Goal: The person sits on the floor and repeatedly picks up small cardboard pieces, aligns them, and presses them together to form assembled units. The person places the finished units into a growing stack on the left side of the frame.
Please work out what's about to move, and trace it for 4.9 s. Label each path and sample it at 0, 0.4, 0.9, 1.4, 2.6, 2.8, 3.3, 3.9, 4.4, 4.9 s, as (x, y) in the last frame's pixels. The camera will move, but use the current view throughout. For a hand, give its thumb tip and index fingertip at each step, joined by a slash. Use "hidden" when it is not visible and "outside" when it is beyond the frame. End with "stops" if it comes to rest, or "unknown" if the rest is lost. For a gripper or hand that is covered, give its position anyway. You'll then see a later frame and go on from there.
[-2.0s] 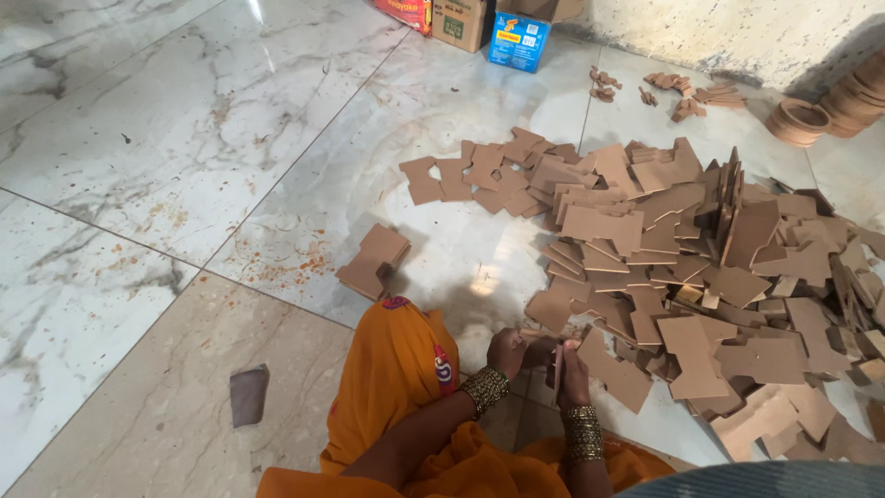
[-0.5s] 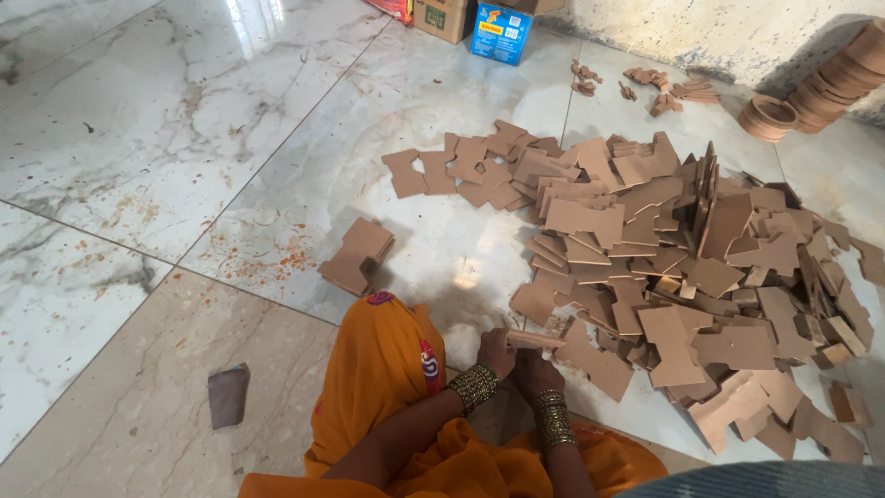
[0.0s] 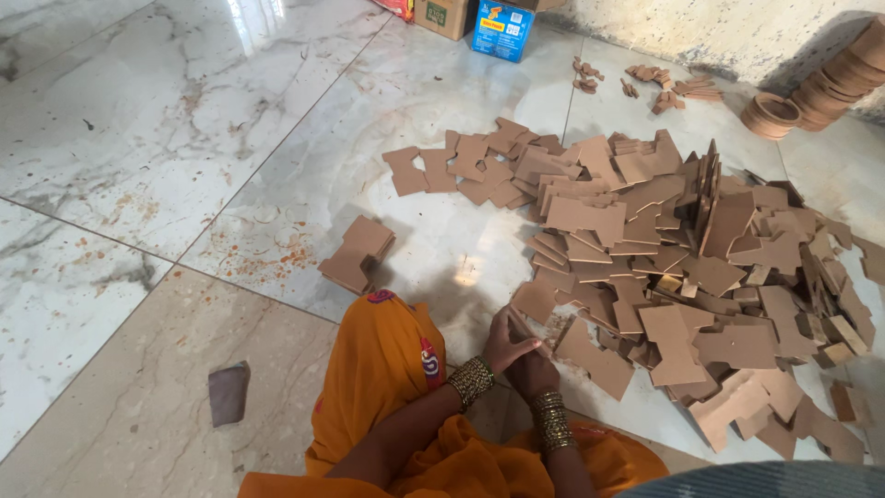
notched brown cardboard piece: (527, 329) (509, 333) (450, 261) (343, 243) (364, 243) (367, 246) (372, 249) (380, 253) (387, 264) (390, 270)
folded dark sandpaper piece: hidden (518, 353) (535, 360) (528, 360) (522, 365) (524, 367) (528, 370) (535, 378) (542, 388) (546, 397)
left hand: (550, 335)/(519, 290) (523, 323)/(504, 294) (437, 264)/(430, 242) (329, 249)/(304, 229) (383, 266)/(331, 229) (382, 266)/(343, 239) (385, 268)/(350, 249) (394, 276)/(362, 260) (399, 279)/(366, 266) (402, 285)/(367, 269)
right hand: (500, 358)/(510, 339) (492, 355)/(502, 329) (526, 349)/(560, 324) (522, 349)/(550, 323) (515, 354)/(540, 331) (518, 357)/(542, 334) (521, 360)/(543, 337) (527, 367)/(548, 343) (533, 377)/(553, 352) (538, 386)/(555, 363)

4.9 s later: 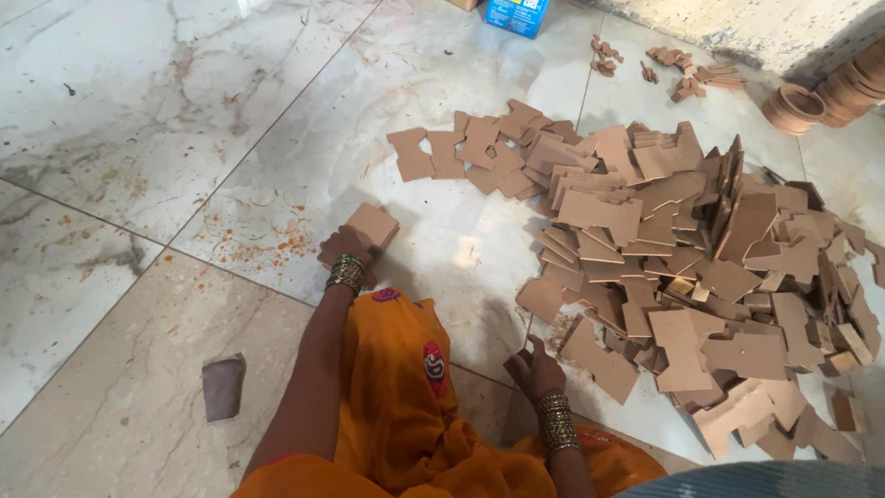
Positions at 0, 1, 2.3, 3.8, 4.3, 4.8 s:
notched brown cardboard piece: (365, 231) (368, 226) (353, 206) stops
notched brown cardboard piece: (600, 358) (600, 358) (600, 358) (623, 325) (643, 303) (543, 275)
folded dark sandpaper piece: (517, 365) (516, 360) hidden hidden hidden (552, 341)
left hand: (377, 248)/(342, 230) (383, 247)/(347, 225) (454, 235)/(433, 200) (574, 343)/(569, 290) (561, 279)/(555, 235) (532, 256)/(528, 249)
right hand: (510, 355)/(529, 333) (509, 351)/(525, 332) (549, 337)/(569, 353) (614, 345)/(623, 361) (627, 321)/(625, 334) (565, 300)/(558, 314)

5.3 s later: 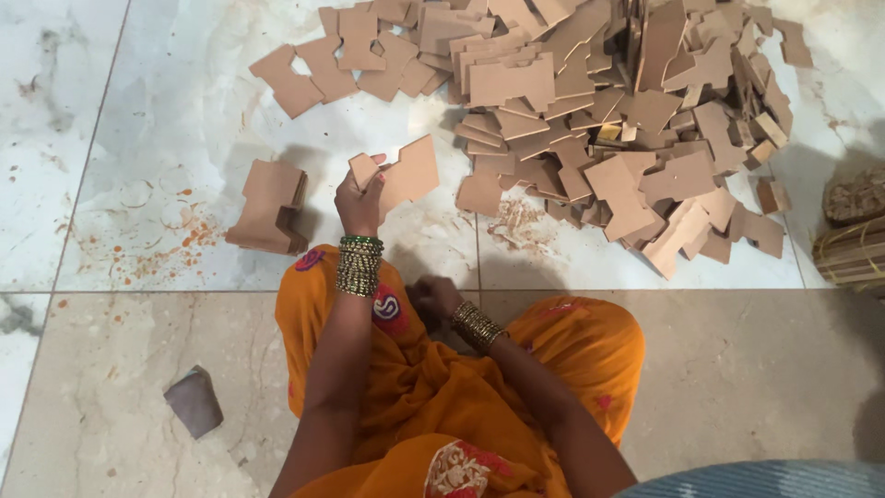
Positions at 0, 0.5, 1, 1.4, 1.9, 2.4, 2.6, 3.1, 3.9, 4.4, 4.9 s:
notched brown cardboard piece: (397, 176) (406, 170) (406, 169) (422, 174) (452, 190) (485, 212) (491, 225) (496, 239) stops
folded dark sandpaper piece: (419, 297) (546, 203) (429, 238) (520, 225) (547, 217) (500, 237) (514, 238) (513, 247) (500, 248) stops
left hand: (382, 173)/(381, 154) (391, 170)/(388, 155) (390, 171)/(389, 154) (406, 170)/(402, 155) (423, 169)/(429, 165) (460, 207)/(445, 191) (478, 221)/(484, 220) (495, 259)/(482, 254) (490, 246)/(492, 244) (483, 249)/(483, 247) (483, 248)/(479, 248)
right hand: (404, 298)/(406, 282) (521, 181)/(534, 191) (418, 222)/(430, 229) (504, 233)/(506, 226) (534, 201)/(554, 199) (514, 202)/(507, 197) (513, 201)/(506, 207) (499, 211)/(499, 225) (495, 226)/(493, 224) (487, 221)/(495, 221) (488, 222)/(494, 222)

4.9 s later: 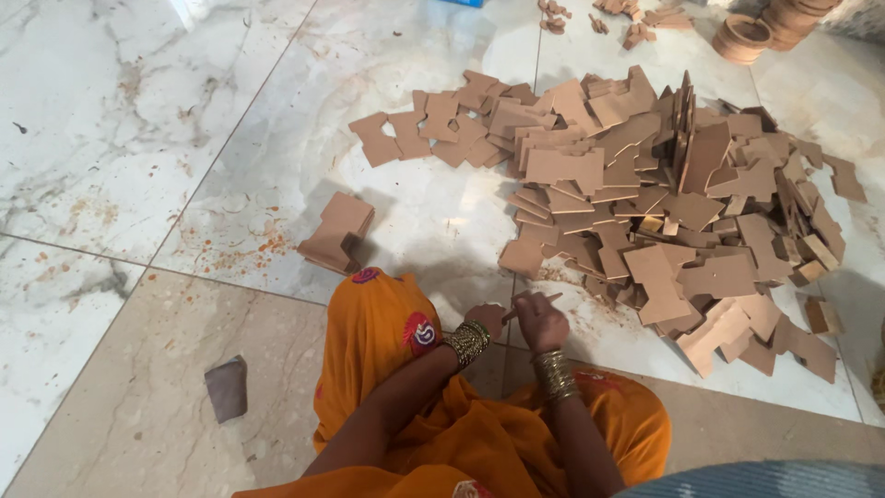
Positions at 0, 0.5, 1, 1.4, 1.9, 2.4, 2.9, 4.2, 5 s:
folded dark sandpaper piece: (524, 313) (523, 311) (537, 309) (546, 303) (530, 307) (544, 314) (538, 316) (573, 319) (536, 304)
left hand: (511, 318)/(507, 317) (511, 316)/(508, 316) (509, 317)/(510, 313) (513, 317)/(510, 313) (508, 312)/(507, 309) (512, 317)/(509, 305) (510, 318)/(507, 305) (517, 311)/(507, 298) (529, 301)/(530, 285)
right hand: (520, 291)/(525, 293) (519, 289)/(524, 291) (534, 290)/(533, 290) (533, 285)/(539, 289) (528, 283)/(528, 293) (545, 280)/(546, 283) (542, 275)/(545, 282) (565, 289)/(576, 280) (542, 271)/(538, 284)

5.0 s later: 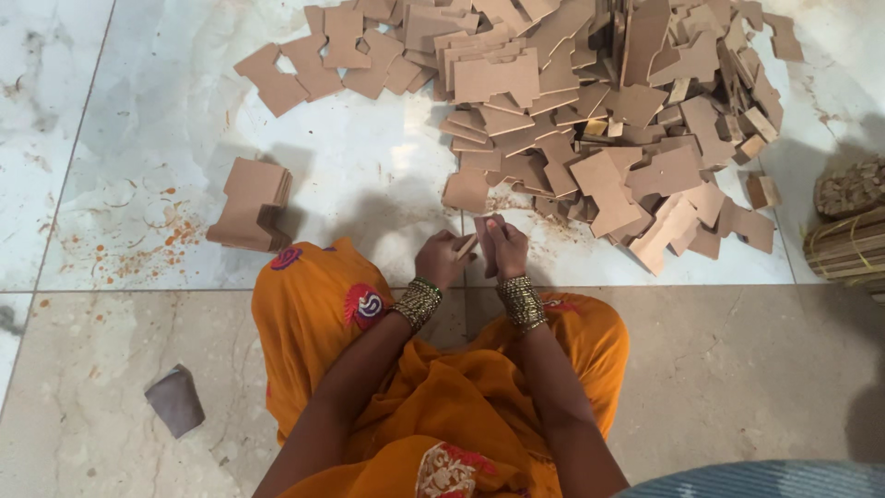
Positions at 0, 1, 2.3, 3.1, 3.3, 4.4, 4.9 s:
notched brown cardboard piece: (469, 243) (474, 232) (470, 229) (479, 203) (457, 197) (426, 218) (455, 230)
folded dark sandpaper piece: (487, 245) (460, 256) (530, 230) (511, 232) (485, 242) (453, 256) (472, 246)
left hand: (478, 246)/(477, 228) (480, 243)/(477, 232) (475, 235)/(469, 221) (465, 246)/(454, 222) (461, 212)/(457, 203) (421, 192)/(425, 199) (460, 203)/(464, 204)
right hand: (488, 210)/(486, 223) (452, 234)/(460, 230) (530, 195)/(527, 206) (510, 193)/(517, 202) (489, 210)/(493, 212) (451, 230)/(443, 236) (465, 226)/(474, 228)

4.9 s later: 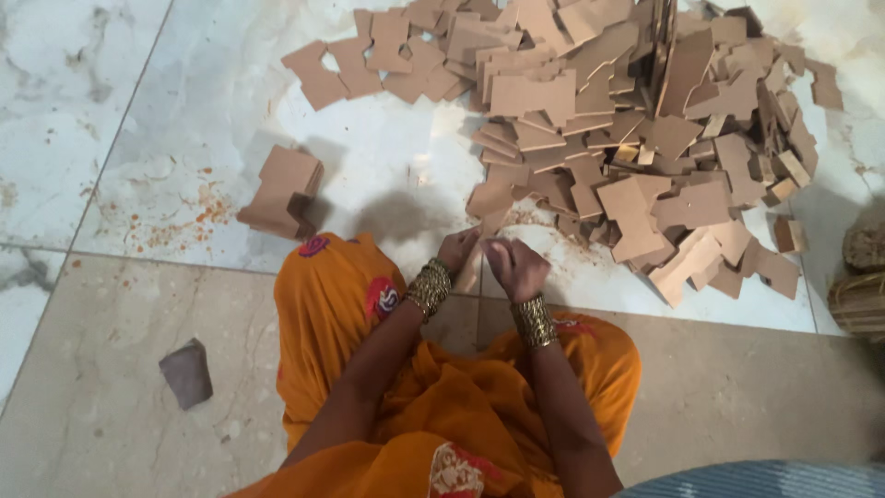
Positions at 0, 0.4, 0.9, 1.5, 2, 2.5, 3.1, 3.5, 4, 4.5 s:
notched brown cardboard piece: (480, 242) (472, 242) (481, 248) (483, 242) (477, 257) (483, 258) (472, 255) (479, 269) stops
folded dark sandpaper piece: (496, 260) (478, 269) (500, 249) (520, 235) (499, 247) (518, 243) (488, 258) (491, 252) (493, 251) (513, 243)
left hand: (488, 216)/(491, 217) (477, 207)/(480, 206) (489, 214)/(487, 211) (488, 218)/(489, 230) (493, 217)/(497, 241) (495, 228)/(501, 254) (475, 211)/(473, 231) (497, 227)/(493, 235) (489, 218)/(490, 248) (493, 226)/(483, 249)
right hand: (492, 239)/(500, 243) (474, 256)/(472, 252) (495, 229)/(506, 238) (518, 212)/(524, 224) (505, 214)/(498, 217) (527, 204)/(516, 220) (491, 226)/(480, 236) (494, 223)/(481, 226) (497, 219)/(484, 224) (519, 212)/(505, 218)

